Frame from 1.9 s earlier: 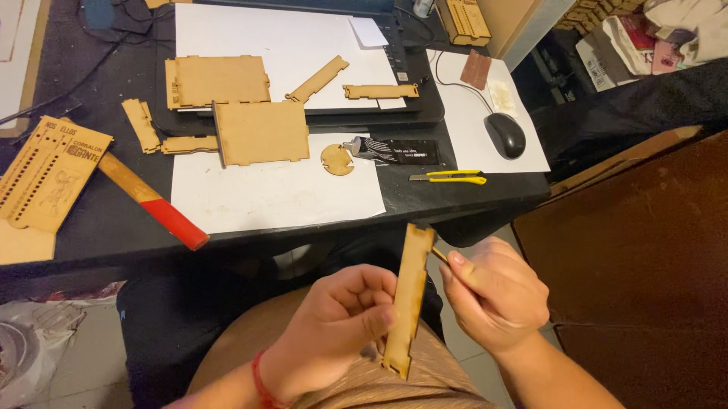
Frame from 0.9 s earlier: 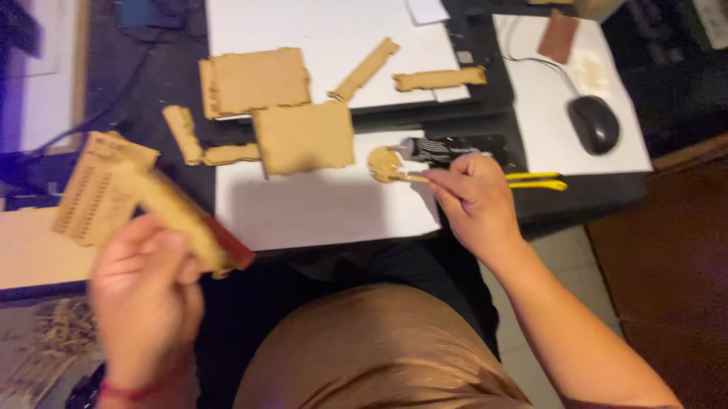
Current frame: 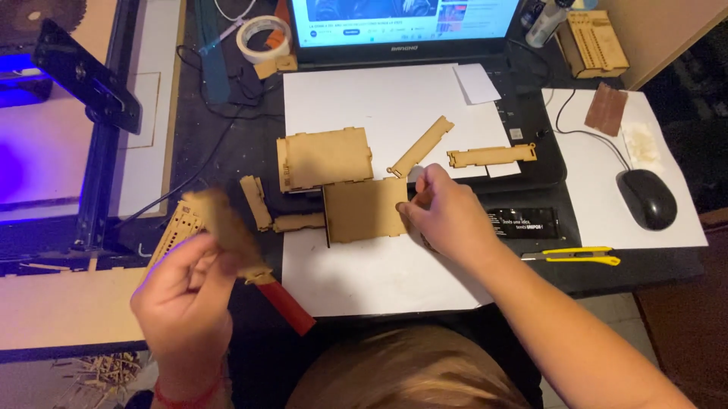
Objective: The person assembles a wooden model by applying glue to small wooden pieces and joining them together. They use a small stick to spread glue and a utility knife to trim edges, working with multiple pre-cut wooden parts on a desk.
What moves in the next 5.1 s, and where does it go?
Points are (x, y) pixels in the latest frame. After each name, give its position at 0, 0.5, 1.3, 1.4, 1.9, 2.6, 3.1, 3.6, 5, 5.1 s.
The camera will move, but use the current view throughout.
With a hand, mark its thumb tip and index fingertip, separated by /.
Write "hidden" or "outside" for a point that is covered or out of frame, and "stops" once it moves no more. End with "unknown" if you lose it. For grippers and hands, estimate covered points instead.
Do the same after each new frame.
long notched wooden side strip: (231, 235) (234, 246) (335, 240) (353, 238) (353, 241) (386, 276) (384, 269) stops
wooden panel with attached end wall: (366, 209) (365, 213) (381, 241) (378, 242) (352, 254) (346, 253) (347, 232) (365, 228) (243, 271) (248, 270)
left hand: (230, 255)/(223, 239) (235, 266)/(228, 251) (307, 257)/(312, 247) (317, 251)/(326, 241) (318, 245)/(331, 239) (361, 306)/(367, 304) (364, 300)/(370, 295) (370, 302)/(377, 295) (344, 297)/(330, 263) (346, 297)/(332, 262)
right hand: (406, 207)/(422, 200) (404, 213)/(410, 180) (438, 253)/(439, 244) (435, 256)/(436, 245) (425, 267)/(426, 249) (428, 270)/(425, 254) (428, 268)/(424, 250) (428, 279)/(424, 246) (432, 276)/(428, 237) (434, 275)/(429, 237)

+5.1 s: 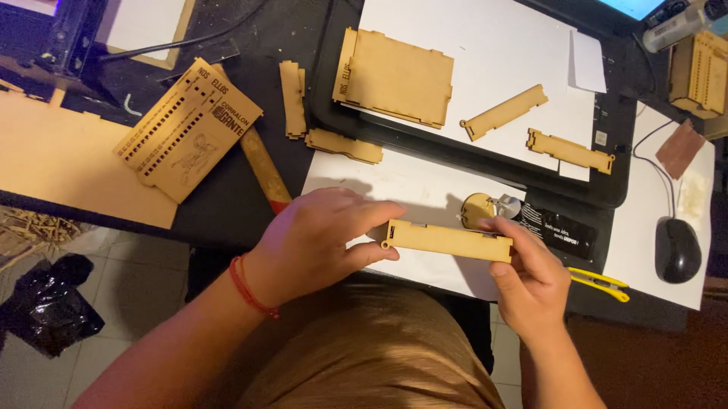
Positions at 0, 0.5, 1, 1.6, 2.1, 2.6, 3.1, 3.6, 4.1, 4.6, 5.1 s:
long notched wooden side strip: (447, 241) (446, 241) (448, 243) (452, 247) (449, 246) (451, 246) (451, 246) (432, 235) (432, 241) (439, 247) (437, 242)
wooden panel with attached end wall: (447, 226) (447, 227) (448, 229) (453, 232) (449, 231) (451, 229) (453, 230) (430, 222) (419, 226) (425, 231) (426, 227)
left hand: (397, 256)/(395, 214) (399, 253)/(406, 205) (401, 261)/(401, 235) (400, 261)/(399, 243) (400, 253)/(394, 243) (397, 255)/(394, 244) (412, 256)/(395, 252) (412, 246)/(392, 245) (394, 253)/(400, 227) (391, 250)/(406, 226) (389, 247)/(410, 216)
right hand: (496, 265)/(497, 222) (495, 265)/(501, 221) (497, 267)/(500, 224) (500, 269)/(499, 224) (501, 266)/(494, 228) (497, 270)/(507, 252) (498, 266)/(502, 249) (436, 286)/(453, 246) (432, 255)/(429, 244) (433, 257)/(431, 253) (436, 256)/(432, 246)

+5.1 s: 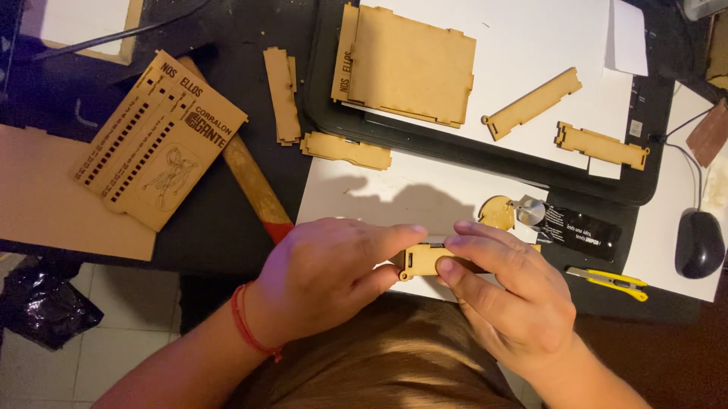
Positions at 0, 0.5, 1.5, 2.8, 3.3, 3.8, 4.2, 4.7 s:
long notched wooden side strip: (450, 261) (447, 263) (439, 263) (434, 257) (433, 255) (436, 252) (450, 281) (467, 251)
wooden panel with attached end wall: (437, 243) (435, 244) (436, 244) (435, 241) (432, 240) (424, 233) (473, 251) (501, 234)
white paper work sheet: (419, 216) (419, 216) (419, 216) (419, 216) (419, 216) (419, 216) (378, 203) (376, 205)
left hand: (394, 264)/(419, 233) (397, 260)/(418, 229) (396, 263)/(414, 250) (420, 261)/(429, 229) (416, 251)/(438, 235) (432, 309)/(405, 193) (456, 302)/(453, 254) (418, 323)/(437, 236)
right hand: (448, 277)/(444, 265) (447, 277)/(445, 267) (449, 275)/(452, 273) (446, 271)/(452, 272) (444, 267)/(444, 260) (448, 265)/(442, 257) (513, 302)/(523, 287) (545, 272)/(556, 268)

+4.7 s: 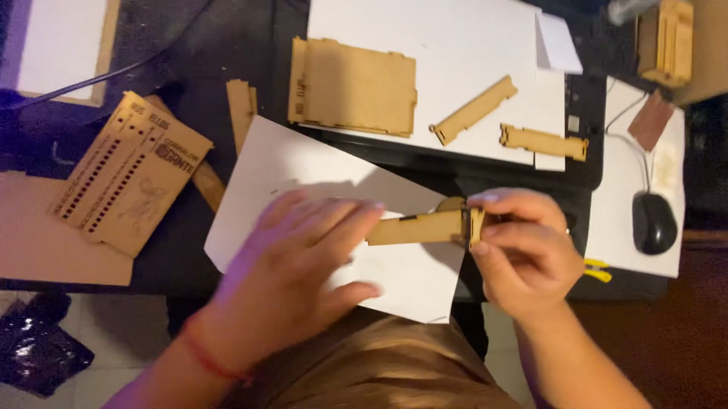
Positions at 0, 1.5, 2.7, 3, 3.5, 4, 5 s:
long notched wooden side strip: (412, 228) (623, 221) (464, 226) (470, 224) (476, 222) (473, 219) (474, 216)
wooden panel with attached end wall: (438, 210) (636, 251) (486, 228) (485, 222) (490, 219) (487, 217) (489, 213)
white paper work sheet: (332, 199) (366, 221) (373, 183) stops
left hand: (376, 298)/(378, 214) (429, 329)/(438, 256) (463, 249)/(457, 208) (478, 239)/(440, 219) (470, 232)/(459, 192) (451, 215)/(456, 189) (445, 206)/(449, 187)
right hand: (478, 238)/(486, 234) (677, 266)/(708, 257) (474, 250)/(481, 204) (479, 241)/(487, 204) (486, 236)/(486, 201) (484, 236)/(482, 203) (487, 229)/(483, 198)

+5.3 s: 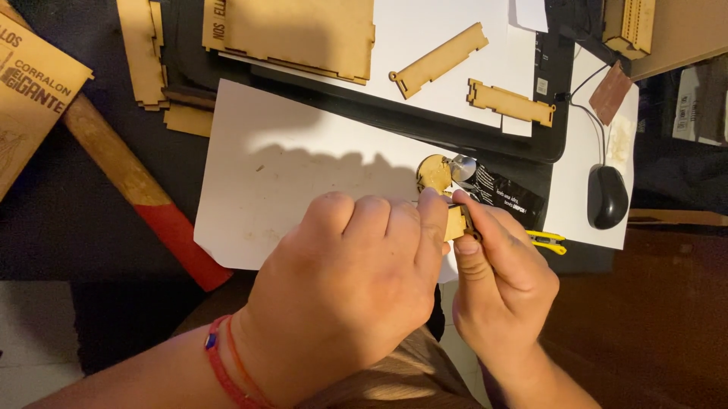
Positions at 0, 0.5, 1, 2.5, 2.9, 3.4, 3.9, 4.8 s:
long notched wooden side strip: (454, 223) (451, 220) (449, 219) (459, 230) (457, 225) (450, 218) (444, 226) (439, 209)
left hand: (427, 219)/(432, 194) (420, 219)/(423, 193) (425, 226)/(429, 192) (471, 246)/(447, 205) (458, 250)/(444, 203) (465, 242)/(447, 203) (445, 246)/(434, 222) (444, 227)/(420, 205)
right hand: (466, 237)/(462, 200) (461, 246)/(464, 204) (453, 257)/(465, 203) (474, 248)/(468, 209) (475, 249)/(476, 216) (463, 245)/(468, 205) (450, 244)/(461, 209) (466, 225)/(456, 189)

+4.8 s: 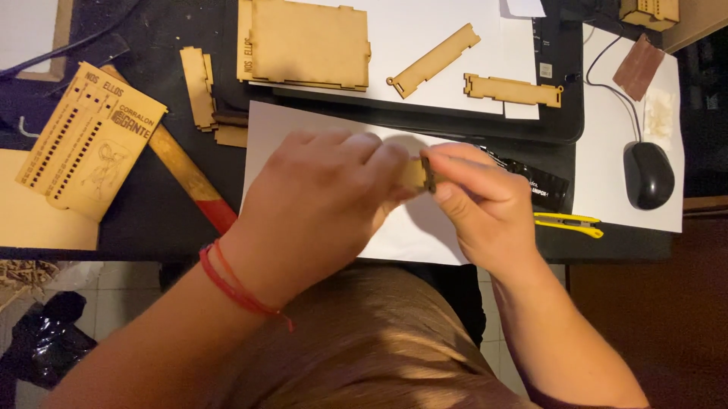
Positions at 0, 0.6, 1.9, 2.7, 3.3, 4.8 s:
long notched wooden side strip: (409, 175) (403, 143) (407, 172) (401, 192) (389, 210) hidden
wooden panel with attached end wall: (429, 174) (391, 199) (389, 221) (385, 220) (337, 214) hidden
left hand: (411, 189)/(386, 169) (335, 150)/(350, 98) (327, 184)/(346, 158) (324, 216)/(346, 185) (339, 233)/(344, 202) (344, 220)/(339, 223)
right hand: (439, 188)/(430, 158) (477, 161)/(439, 152) (479, 190)/(454, 175) (472, 203)/(452, 189) (444, 236)/(418, 223) (302, 209)/(368, 234)

